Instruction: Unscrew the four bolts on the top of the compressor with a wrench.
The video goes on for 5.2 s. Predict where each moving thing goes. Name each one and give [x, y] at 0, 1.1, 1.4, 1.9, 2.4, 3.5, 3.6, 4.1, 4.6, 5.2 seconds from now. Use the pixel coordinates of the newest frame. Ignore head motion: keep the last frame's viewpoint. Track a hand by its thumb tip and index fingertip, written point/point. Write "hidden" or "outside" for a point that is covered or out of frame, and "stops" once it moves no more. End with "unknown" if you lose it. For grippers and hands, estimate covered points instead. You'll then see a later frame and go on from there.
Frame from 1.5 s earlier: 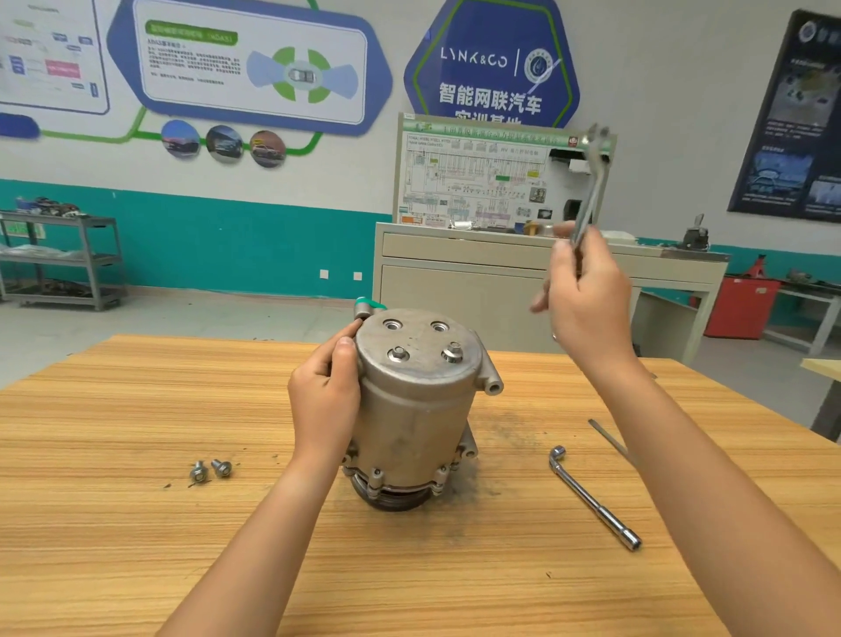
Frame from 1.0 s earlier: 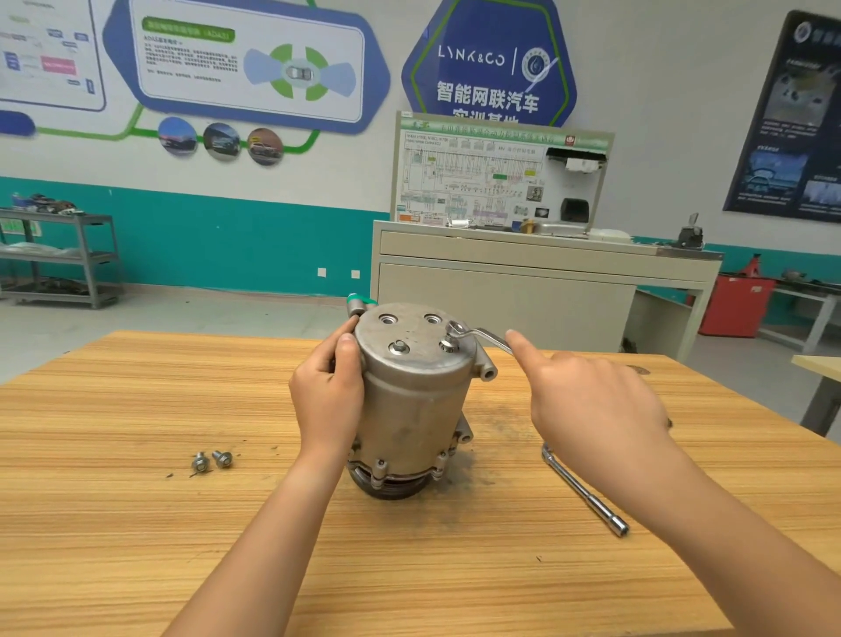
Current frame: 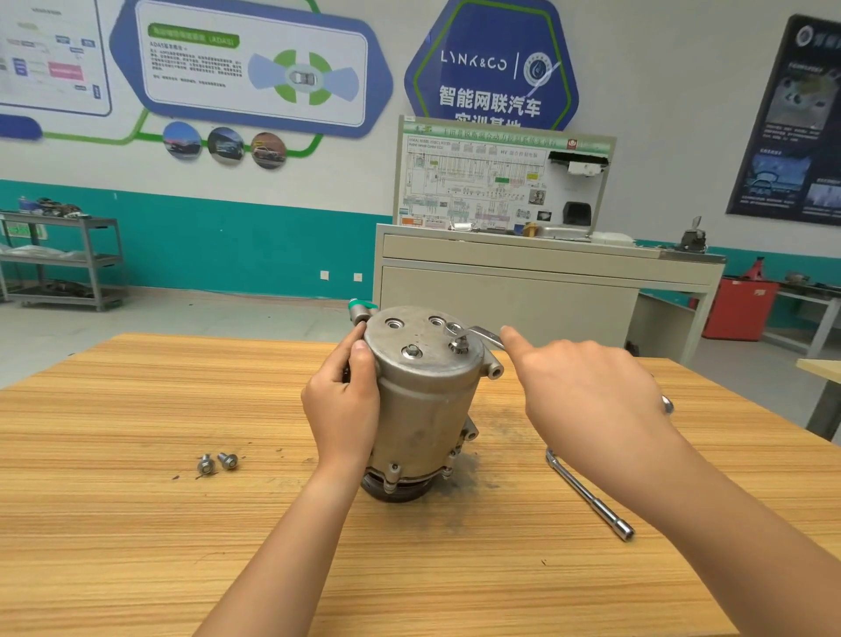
silver offset ring wrench: [499, 341] [495, 314] [463, 297] [535, 347] [504, 353] [565, 258] [534, 331] [501, 350] [467, 301] [508, 327]
left hand: [356, 344]/[363, 316] [345, 338]/[361, 314] [358, 336]/[374, 314] [364, 338]/[374, 313] [361, 338]/[375, 311] [349, 342]/[362, 316] [352, 343]/[363, 315] [350, 346]/[358, 319] [349, 343]/[363, 316] [336, 351]/[347, 322]
right hand: [554, 362]/[496, 298] [511, 317]/[507, 297] [464, 285]/[463, 274] [557, 360]/[537, 340] [543, 377]/[509, 311] [567, 290]/[555, 266] [556, 347]/[525, 302] [565, 384]/[501, 307] [476, 299]/[469, 281] [528, 331]/[492, 289]

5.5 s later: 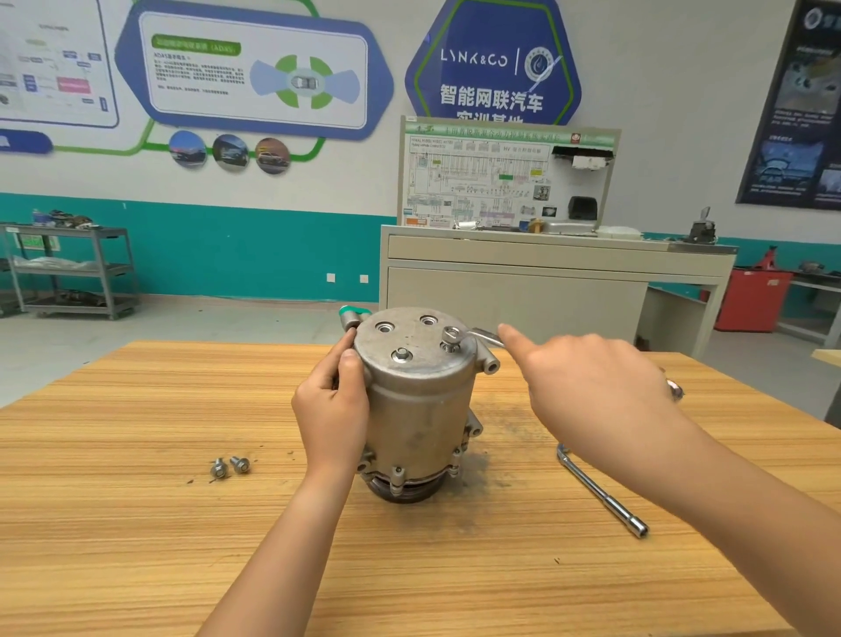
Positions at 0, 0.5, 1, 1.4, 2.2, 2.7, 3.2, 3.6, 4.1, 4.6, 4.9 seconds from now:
silver offset ring wrench: [497, 339] [509, 329] [502, 250] [504, 341] [479, 301] [534, 311] [503, 343] [530, 329] [525, 247] [513, 344] [495, 346]
silver bolt: [451, 341] [450, 343] [445, 343] [445, 343] [467, 346] stops
left hand: [344, 356]/[353, 328] [343, 348]/[356, 318] [335, 349]/[352, 318] [348, 355]/[356, 325] [365, 343]/[375, 316] [362, 344]/[373, 318] stops
right hand: [543, 350]/[488, 293] [517, 331]/[516, 317] [485, 256]/[480, 244] [532, 354]/[493, 301] [490, 300]/[482, 282] [553, 322]/[532, 277] [548, 359]/[498, 298] [548, 333]/[554, 322] [508, 254]/[506, 241] [563, 365]/[517, 315] [560, 383]/[516, 317]

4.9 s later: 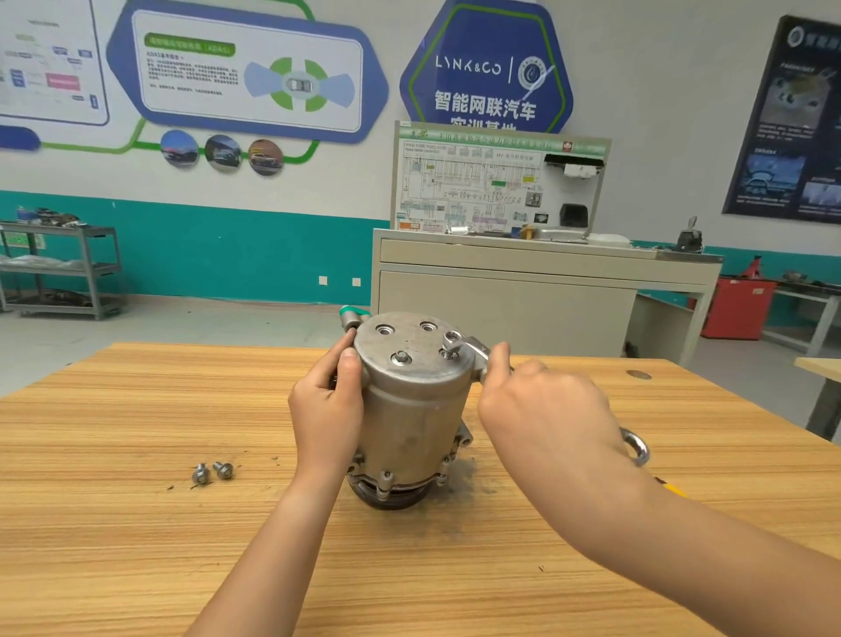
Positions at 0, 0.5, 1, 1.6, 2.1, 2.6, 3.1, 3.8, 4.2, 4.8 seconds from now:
silver offset ring wrench: [482, 352] [486, 352] [496, 343] [491, 342] [497, 317] [524, 238] [482, 344] [469, 339] [468, 343] [480, 347]
silver bolt: [449, 348] [453, 348] [453, 348] [451, 348] [450, 348] [431, 348] [431, 348] [431, 348] [431, 348] [438, 348]
left hand: [346, 352]/[356, 324] [348, 351]/[357, 323] [353, 350]/[360, 325] [353, 356]/[357, 329] [347, 348]/[355, 320] [328, 350]/[347, 323] [333, 352]/[347, 327] [325, 355]/[340, 329] [327, 356]/[339, 327] [337, 353]/[345, 324]
right hand: [546, 390]/[504, 323] [531, 381]/[487, 311] [542, 362]/[487, 305] [563, 358]/[482, 297] [513, 319]/[512, 299] [509, 257]/[500, 239] [532, 363]/[479, 296] [525, 352]/[462, 291] [525, 357]/[459, 292] [547, 371]/[479, 301]

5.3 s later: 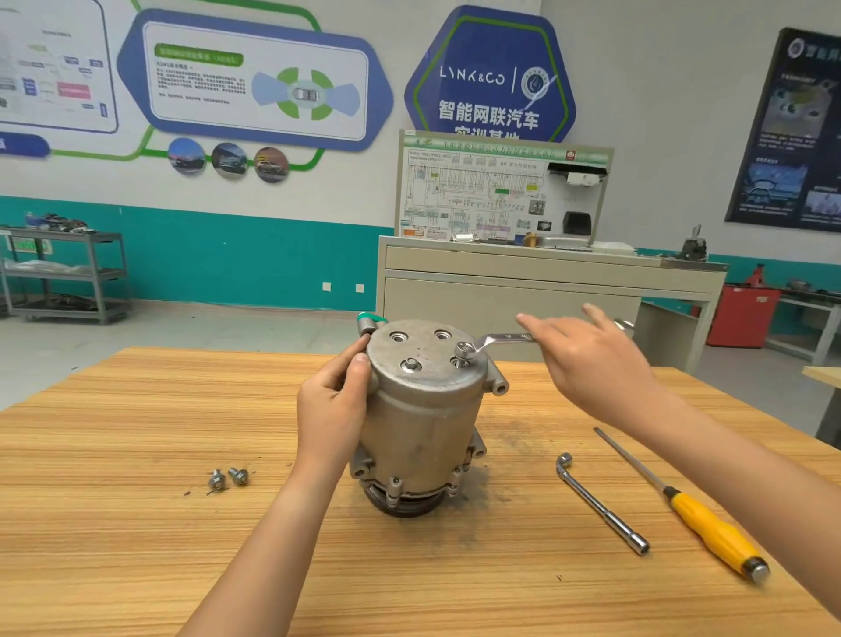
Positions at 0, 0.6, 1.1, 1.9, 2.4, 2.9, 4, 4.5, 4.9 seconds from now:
silver offset ring wrench: [523, 338] [476, 292] [490, 320] [477, 321] [464, 308] [481, 375] [533, 383] [485, 325] [513, 242]
metal compressor: [419, 415] [420, 416] [424, 421] [411, 417] [409, 417] [400, 417] [424, 415] [419, 416] [417, 416]
silver bolt: [461, 357] [459, 359] [456, 362] [192, 483] [198, 481] [206, 479] stops
silver bolt: [410, 364] [410, 364] [410, 364] [410, 364] [410, 364] [410, 364] [461, 361] [451, 364] [451, 364]
left hand: [357, 355]/[368, 330] [354, 352]/[371, 330] [474, 348]/[476, 342] [193, 485]/[200, 474] [313, 331]/[312, 310] [339, 356]/[340, 347] [399, 372]/[378, 378] [376, 368]/[364, 374] [363, 366]/[364, 375]
right hand: [561, 358]/[535, 325] [479, 284]/[476, 282] [457, 327]/[458, 340] [444, 324]/[445, 334] [460, 309]/[454, 320] [470, 370]/[447, 348] [526, 417]/[521, 372] [506, 333]/[493, 305] [489, 267]/[487, 280]

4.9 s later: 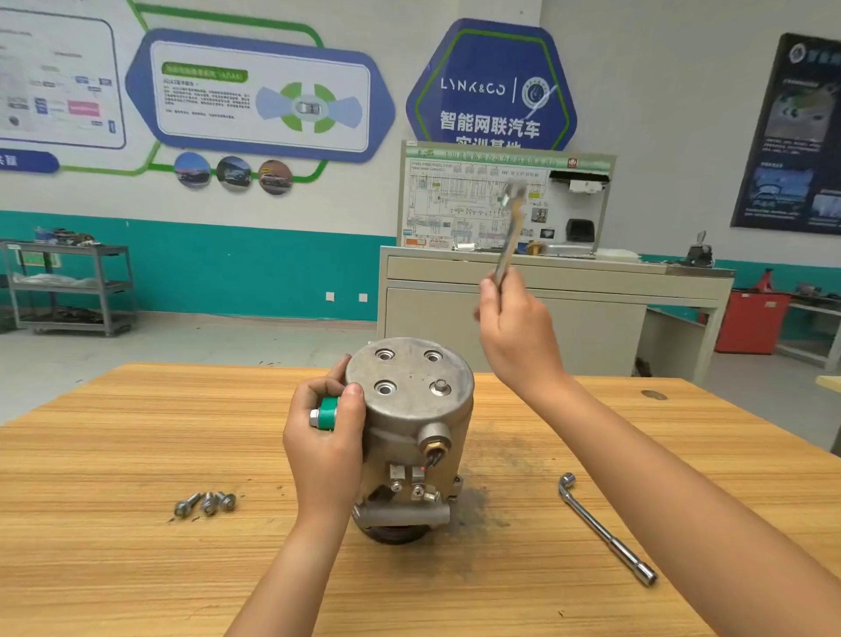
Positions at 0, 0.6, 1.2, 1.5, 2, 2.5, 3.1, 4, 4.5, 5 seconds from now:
silver offset ring wrench: [506, 256] [514, 404] [499, 405] [494, 406] [462, 342] [524, 339] [500, 397] [510, 282] [521, 403] [512, 398]
left hand: [350, 387]/[350, 397] [358, 392]/[351, 402] [361, 391]/[357, 403] [365, 394]/[359, 406] [364, 382]/[359, 393] [370, 392]/[363, 403] [378, 395]/[372, 405] [375, 389]/[368, 399] [376, 391]/[369, 402] [360, 393]/[354, 405]
right hand: [481, 282]/[479, 295] [542, 415]/[501, 363] [561, 435]/[497, 360] [554, 444]/[487, 361] [471, 331]/[462, 307] [540, 365]/[519, 311] [559, 430]/[497, 346] [499, 294]/[500, 299] [560, 423]/[518, 372] [556, 441]/[550, 404]

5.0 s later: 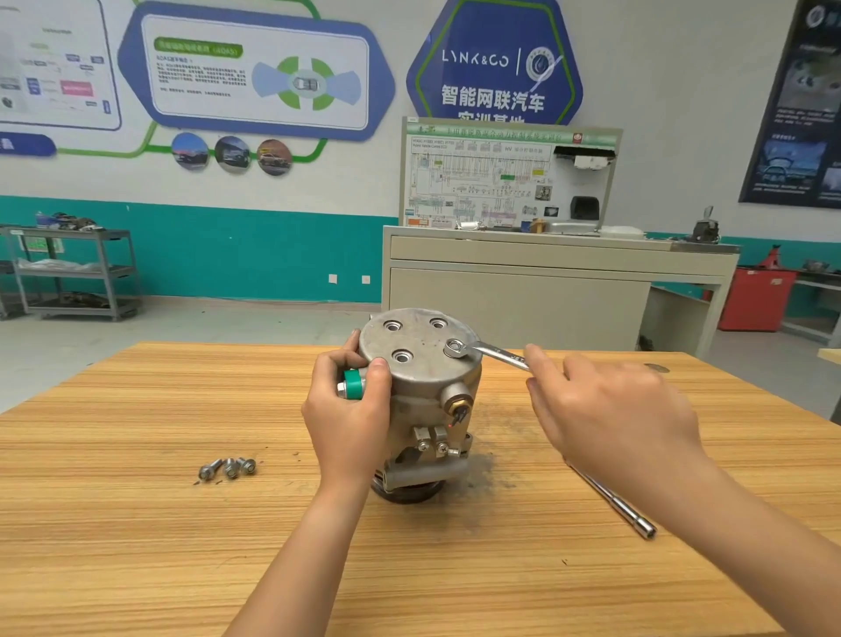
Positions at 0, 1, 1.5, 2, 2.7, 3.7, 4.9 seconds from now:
silver offset ring wrench: [520, 363] [533, 361] [524, 357] [442, 297] [521, 357] [522, 361] [507, 354]
left hand: [374, 360]/[369, 370] [393, 360]/[387, 370] [381, 358]/[377, 365] [367, 361]/[364, 367] [376, 364]/[370, 372] [398, 362]/[391, 371] [383, 354]/[381, 350]
right hand: [562, 401]/[557, 367] [574, 380]/[528, 320] [568, 392]/[550, 347] [450, 284]/[441, 274] [556, 370]/[517, 323] [622, 407]/[562, 349] [575, 384]/[498, 311]

